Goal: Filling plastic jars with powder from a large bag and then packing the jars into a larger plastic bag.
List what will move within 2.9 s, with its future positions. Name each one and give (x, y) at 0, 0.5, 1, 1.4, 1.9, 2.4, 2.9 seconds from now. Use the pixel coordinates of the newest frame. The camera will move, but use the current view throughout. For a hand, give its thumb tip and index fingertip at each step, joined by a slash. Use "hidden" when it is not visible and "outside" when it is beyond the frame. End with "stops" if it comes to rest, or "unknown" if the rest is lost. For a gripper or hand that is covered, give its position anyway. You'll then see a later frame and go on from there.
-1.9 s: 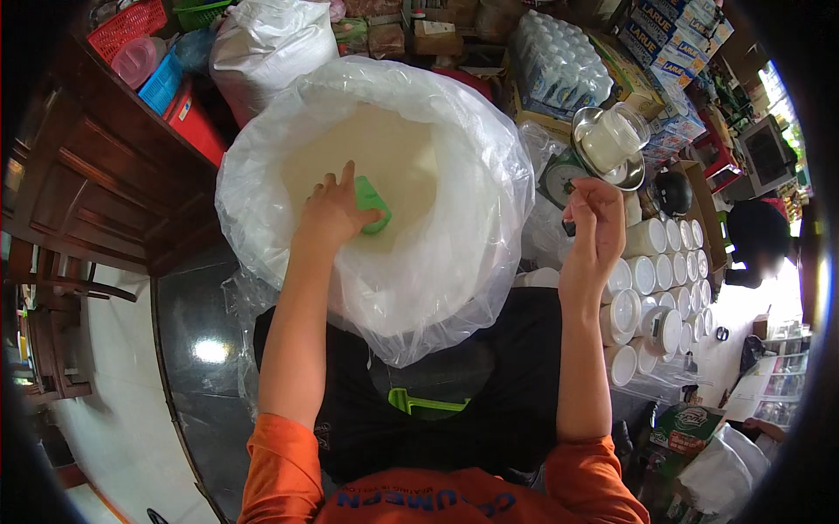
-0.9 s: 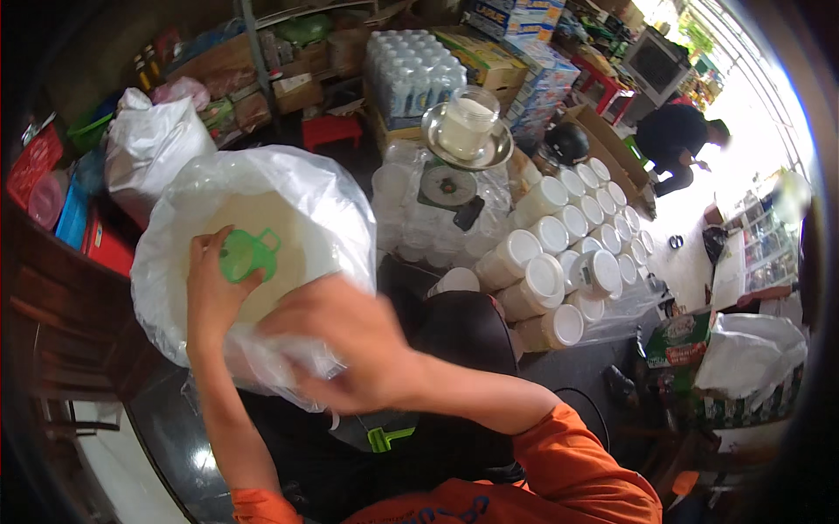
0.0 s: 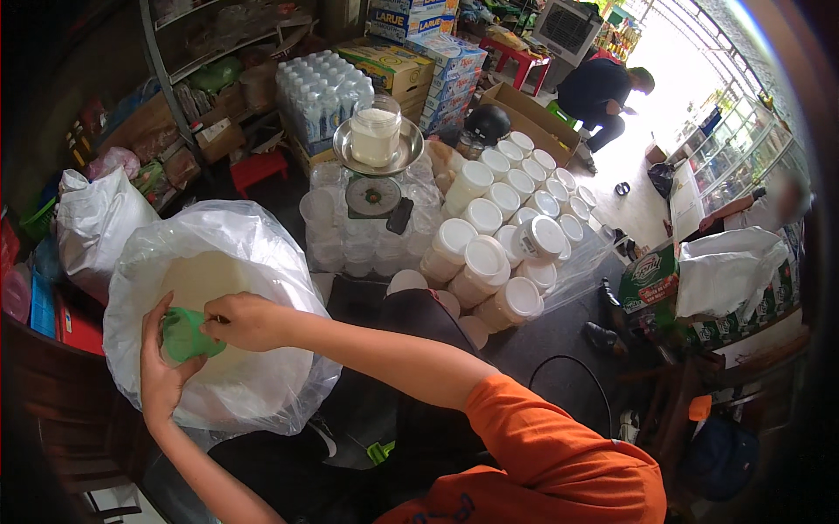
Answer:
green plastic scoop cup: (187, 335) (185, 321) (214, 206) (417, 86) (403, 87) (400, 86) (396, 84)
left hand: (203, 362)/(171, 297) (133, 312)/(121, 290) (174, 309)/(162, 288) (203, 294)/(185, 270) (210, 293)/(193, 269) stops
right hand: (201, 328)/(220, 334) (205, 312)/(219, 320) (278, 182)/(272, 212) (437, 81)/(437, 95) (409, 90)/(416, 86) (412, 95)/(409, 87) (409, 93)/(408, 86)

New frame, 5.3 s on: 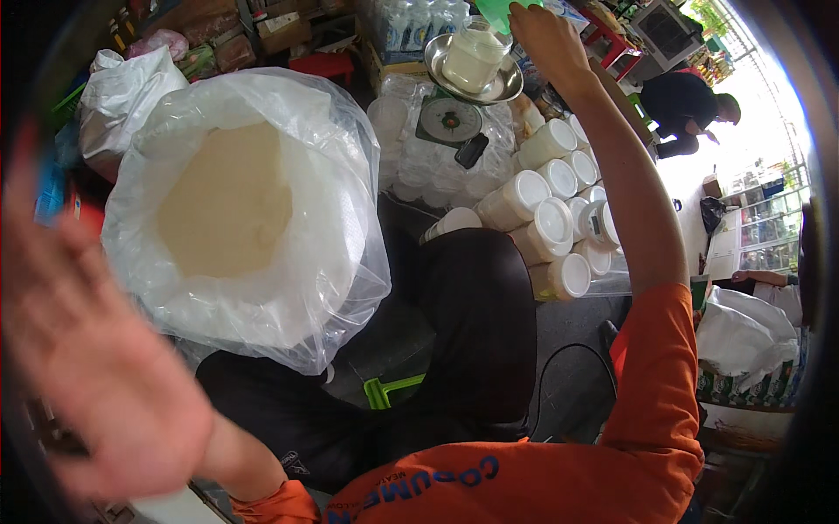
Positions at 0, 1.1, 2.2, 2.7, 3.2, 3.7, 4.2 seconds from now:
green plastic scoop cup: (498, 10) (260, 167) (244, 155) (499, 18) (510, 22) (504, 19) (501, 17)
right hand: (524, 31)/(526, 31) (266, 213)/(259, 206) (219, 172)/(240, 184) (553, 7)/(540, 34) (520, 16)/(529, 14) (511, 14)/(519, 9) (510, 13)/(517, 5)

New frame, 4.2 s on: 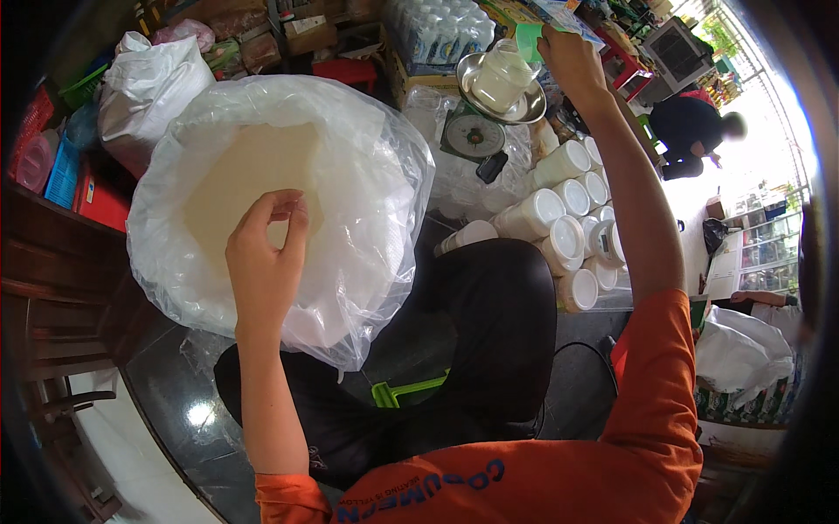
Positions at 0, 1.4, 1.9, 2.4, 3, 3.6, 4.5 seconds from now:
green plastic scoop cup: (528, 41) (538, 39) (556, 48) (266, 223) (278, 193) stops
clear plastic jar of powder: (502, 77) (502, 77) (502, 77) (502, 77) (502, 77) (503, 73) (551, 218)
left hand: (300, 206)/(298, 198) (303, 205)/(300, 198) (278, 199)/(276, 191) (174, 212)/(193, 186) (151, 238)/(157, 211) (166, 223)/(171, 201) (357, 329)/(335, 274)
right hand: (540, 39)/(546, 32) (551, 36)/(557, 29) (597, 47)/(588, 62) (333, 212)/(335, 218) (498, 97)/(522, 77) (491, 82)/(532, 60) (535, 257)/(586, 179)

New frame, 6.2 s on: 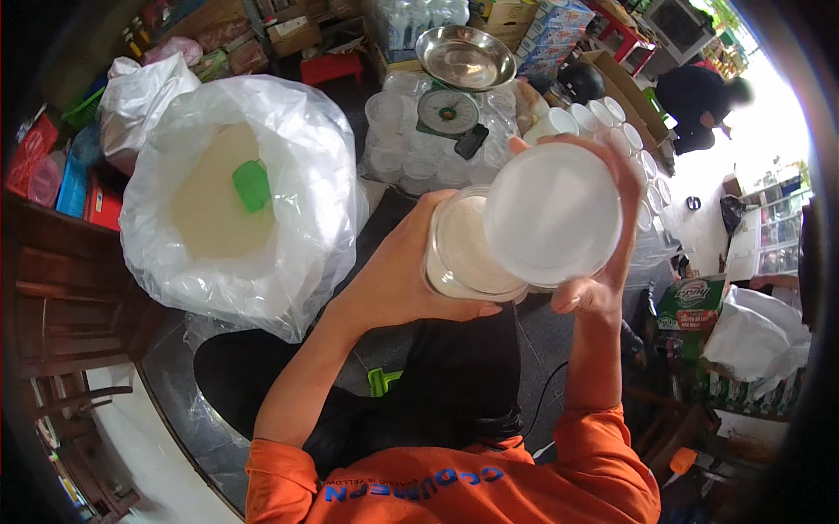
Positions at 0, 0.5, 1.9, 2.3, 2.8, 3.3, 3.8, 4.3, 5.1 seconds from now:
clear plastic jar of powder: (475, 246) (477, 247) (478, 243) (509, 295) (533, 341) (538, 301) (536, 289) (570, 308) hidden
white jar lid: (553, 214) (498, 236) (488, 239) (541, 292) (543, 327) (547, 297) (543, 287) (577, 306) hidden
left hand: (487, 314)/(468, 197) (490, 313)/(470, 199) (497, 288)/(473, 198) (500, 360)/(517, 247) (491, 339)/(504, 295) (462, 328)/(473, 298) (460, 329)/(473, 303) (389, 297)/(400, 264) (179, 219)/(181, 211)
right hand: (554, 315)/(591, 139) (501, 304)/(493, 202) (473, 275)/(464, 200) (519, 335)/(535, 252) (529, 338)/(554, 315) (538, 293)/(558, 303) (554, 287)/(561, 296) (652, 243)/(645, 232) (235, 233)/(228, 211)

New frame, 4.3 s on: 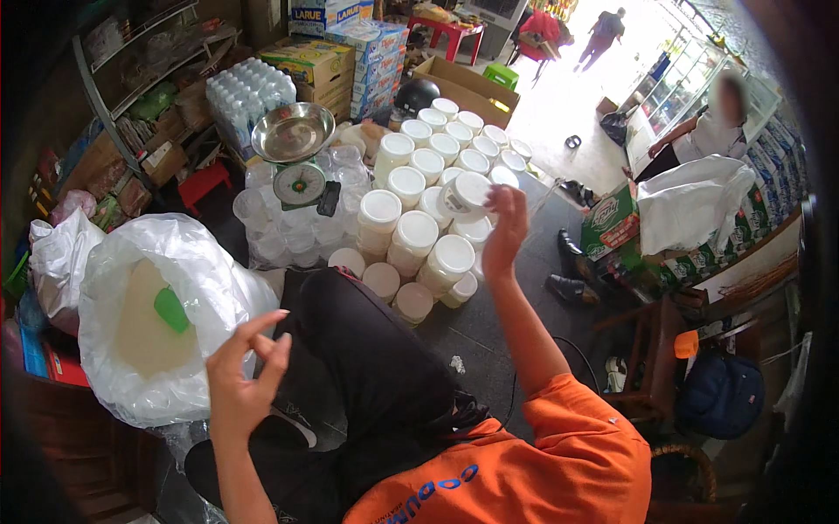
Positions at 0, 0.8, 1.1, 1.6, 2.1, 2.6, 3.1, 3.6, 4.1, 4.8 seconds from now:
crumpled clear plastic bag: (184, 439) (184, 439) (184, 439) (184, 439) (184, 439) (208, 461) (199, 497) (206, 510) (214, 505) (213, 469)
left hand: (281, 344)/(276, 316) (125, 348)/(125, 343) (134, 345)/(124, 331) (132, 344)/(111, 327) (186, 518)/(182, 516) (225, 492)/(221, 493) outside outside outside (217, 473)/(220, 468)
right hand: (500, 196)/(491, 192) (168, 345)/(157, 330) (175, 349)/(158, 342) (208, 326)/(193, 310) (213, 327)/(211, 306) (200, 502)/(188, 498) (219, 498)/(212, 491) (186, 481)/(146, 432) (178, 486)/(185, 489) (167, 460)/(160, 459)

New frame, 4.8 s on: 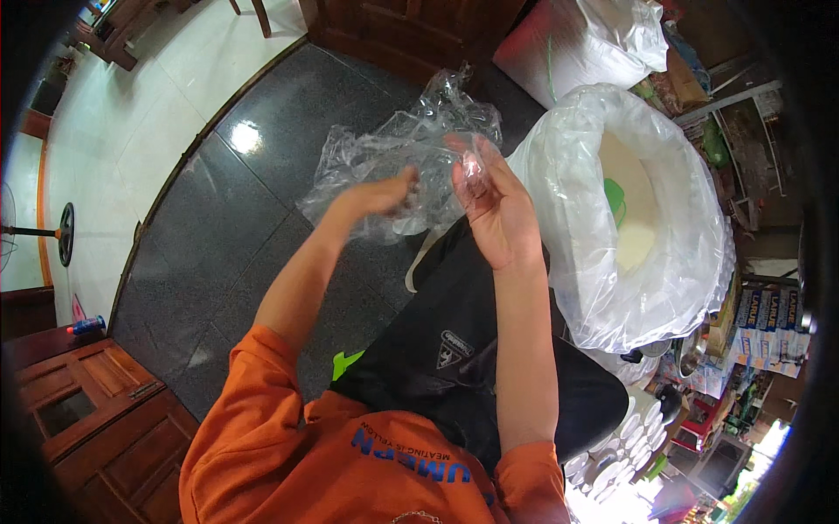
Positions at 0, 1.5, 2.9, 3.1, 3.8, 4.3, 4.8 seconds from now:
crumpled clear plastic bag: (400, 164) (376, 168) (403, 177) (444, 138) stops
empty clear plastic jar: hidden (384, 242) (537, 360) (529, 390) (611, 425) (693, 243) (670, 164)
white jar lid: hidden hidden (567, 375) (569, 396) (643, 454) (619, 415) hidden
left hand: (413, 184)/(410, 182) (386, 282)/(355, 217) (455, 422)/(476, 207) (479, 400)/(564, 351) (609, 447)/(616, 395) (687, 297)/(696, 184) (654, 227)/(655, 125)
right hand: (490, 160)/(477, 137) (431, 148)/(426, 154) (561, 414)/(572, 320) (555, 411)/(585, 358) (622, 455)/(664, 450) (613, 409)/(627, 424) (676, 399)/(692, 408)

